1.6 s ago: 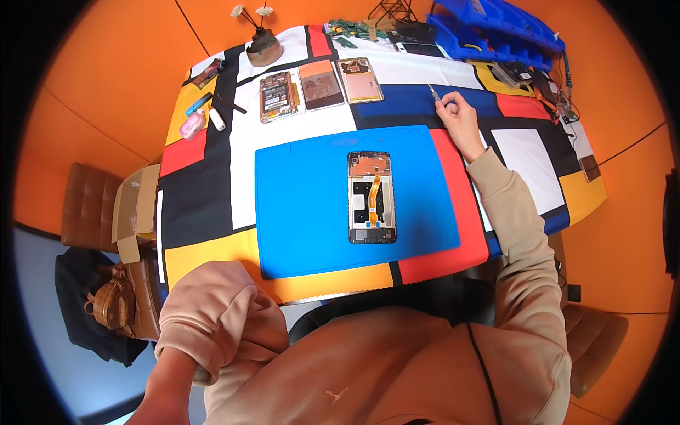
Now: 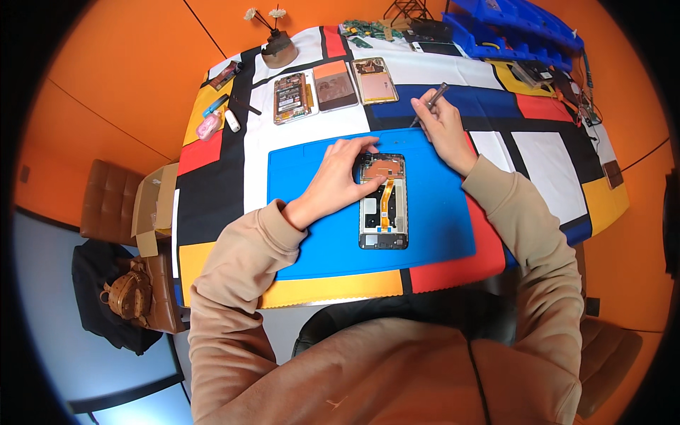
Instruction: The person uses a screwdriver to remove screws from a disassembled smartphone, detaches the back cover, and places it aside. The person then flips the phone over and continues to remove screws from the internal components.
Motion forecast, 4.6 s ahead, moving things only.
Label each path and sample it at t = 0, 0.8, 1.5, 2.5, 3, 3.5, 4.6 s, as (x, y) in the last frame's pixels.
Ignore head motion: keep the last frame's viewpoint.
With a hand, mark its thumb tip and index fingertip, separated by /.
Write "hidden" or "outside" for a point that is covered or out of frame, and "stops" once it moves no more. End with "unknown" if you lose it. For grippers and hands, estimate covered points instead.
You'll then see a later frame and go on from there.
gray metal precision screwdriver: (430, 103) (416, 122) (400, 136) (411, 132) (423, 168) (417, 191) (416, 208)
left hand: (382, 180)/(379, 143) (376, 173)/(374, 154) (374, 174)/(371, 169) (377, 175)/(373, 158) (380, 177)/(377, 146) stops
right hand: (416, 101)/(422, 112) (403, 118)/(400, 132) (385, 137)/(380, 141) (401, 128)/(391, 144) (403, 172)/(403, 186) (397, 203)/(402, 216) (399, 216)/(390, 197)

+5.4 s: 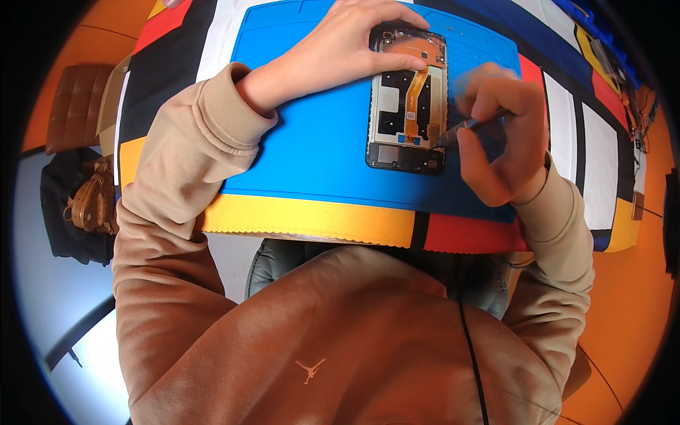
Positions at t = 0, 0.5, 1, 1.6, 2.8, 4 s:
gray metal precision screwdriver: (472, 124) (485, 135) (459, 137) (466, 139) (458, 151) (496, 49)
right hand: (458, 117)/(461, 97) (481, 143)/(476, 130) (473, 144)/(475, 126) (477, 153)/(485, 135) (478, 166)/(460, 139) (482, 35)/(465, 60)

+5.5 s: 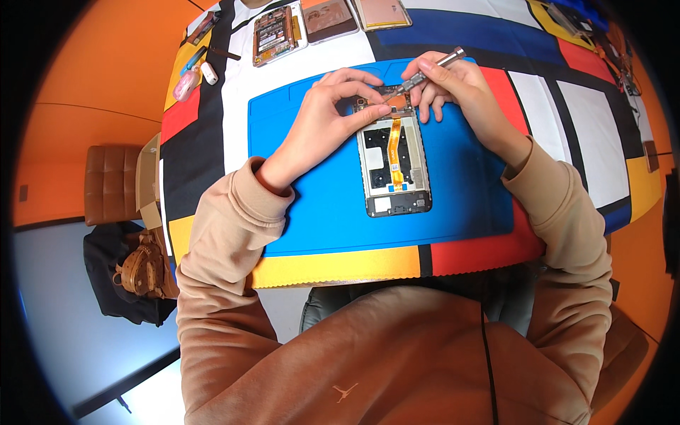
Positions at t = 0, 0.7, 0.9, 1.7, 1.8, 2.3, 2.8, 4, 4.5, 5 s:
gray metal precision screwdriver: (425, 73) (427, 73) (441, 69) (432, 77) (436, 74) (474, 159) (465, 159) (465, 158) (466, 164) (452, 162)
right hand: (424, 60)/(406, 79) (426, 57)/(407, 81) (437, 55)/(416, 78) (433, 62)/(412, 83) (435, 60)/(414, 82) (459, 152)/(453, 168) (447, 156)/(444, 171) (450, 155)/(445, 172) (441, 165)/(445, 161) (438, 172)/(440, 149)

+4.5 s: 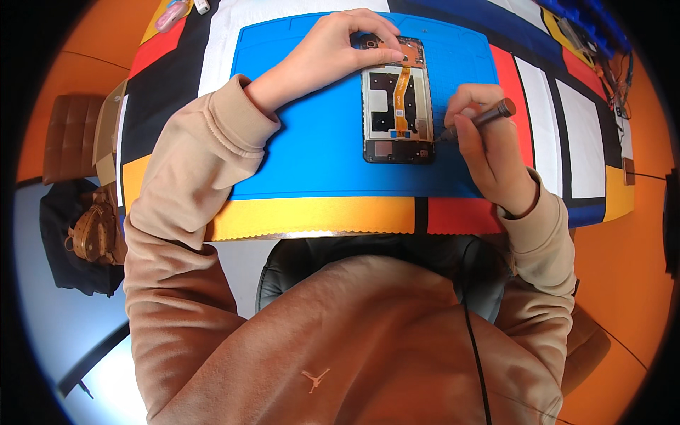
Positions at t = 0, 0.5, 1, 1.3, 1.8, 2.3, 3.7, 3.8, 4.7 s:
gray metal precision screwdriver: (477, 121) (471, 112) (461, 129) (461, 129) (461, 133) (461, 136) (463, 132) (459, 134) (460, 128)
right hand: (450, 118)/(456, 115) (451, 122)/(464, 95) (476, 133)/(473, 119) (477, 133)/(482, 117) (475, 141)/(480, 121) (476, 149)/(485, 129) (472, 144)/(484, 124) (468, 145)/(480, 124) (457, 137)/(471, 114)

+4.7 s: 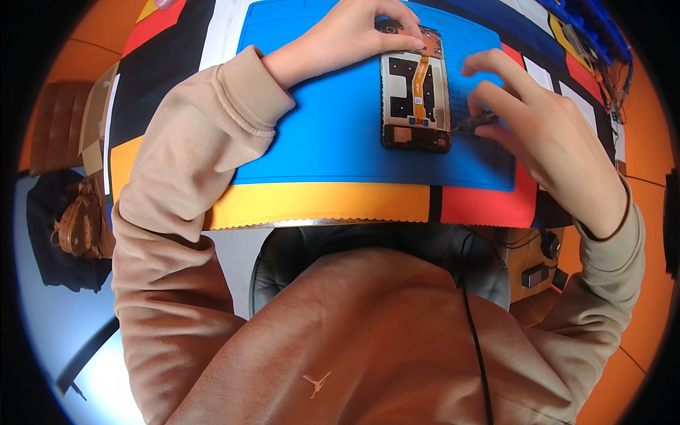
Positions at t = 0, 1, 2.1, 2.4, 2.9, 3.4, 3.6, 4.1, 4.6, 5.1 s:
gray metal precision screwdriver: (480, 120) (479, 119) (453, 68) (470, 27) (466, 27) (465, 27) (463, 28) (451, 66) (429, 80) (427, 96)
left hand: (418, 48)/(413, 42) (417, 49)/(412, 42) (407, 50)/(409, 43) (404, 54)/(404, 44) (406, 54)/(404, 44) (405, 53)/(404, 44) (406, 53)/(405, 44) (412, 51)/(414, 37) (421, 47)/(415, 38) (424, 46)/(417, 38)
right hand: (476, 129)/(493, 108) (484, 133)/(497, 111) (439, 78)/(441, 89) (472, 22)/(441, 25) (466, 21)/(439, 24) (466, 20)/(438, 23) (464, 22)/(435, 24) (443, 62)/(425, 77) (413, 79)/(403, 95) (391, 105)/(398, 108)

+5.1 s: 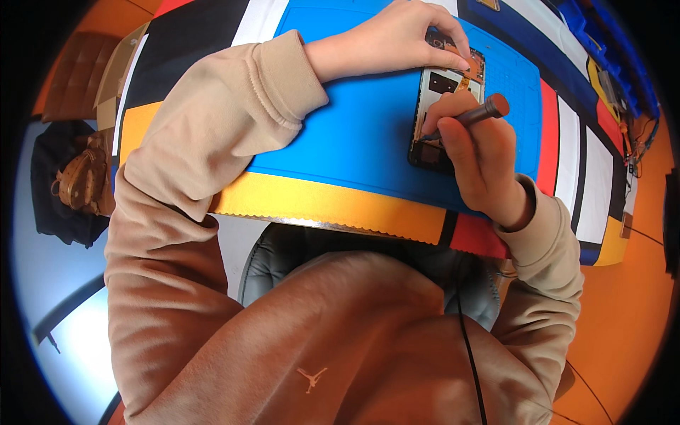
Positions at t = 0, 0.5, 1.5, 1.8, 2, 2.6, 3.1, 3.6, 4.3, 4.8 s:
gray metal precision screwdriver: (464, 120) (454, 102) (443, 118) (438, 121) (438, 127) (444, 119) (440, 128) (441, 126) (440, 127) (480, 126)
left hand: (467, 67)/(462, 57) (466, 67)/(463, 57) (454, 60)/(455, 58) (460, 63)/(460, 62) (462, 62)/(461, 61) (463, 63)/(461, 60) (462, 65)/(461, 58) (461, 69)/(461, 60) (457, 67)/(457, 56) (453, 69)/(457, 59)
right hand: (427, 122)/(432, 126) (426, 116)/(424, 103) (464, 122)/(463, 107) (458, 124)/(456, 108) (454, 133)/(455, 115) (445, 133)/(460, 113) (449, 139)/(462, 120) (455, 139)/(461, 125) (442, 146)/(461, 126) (455, 120)/(435, 111)

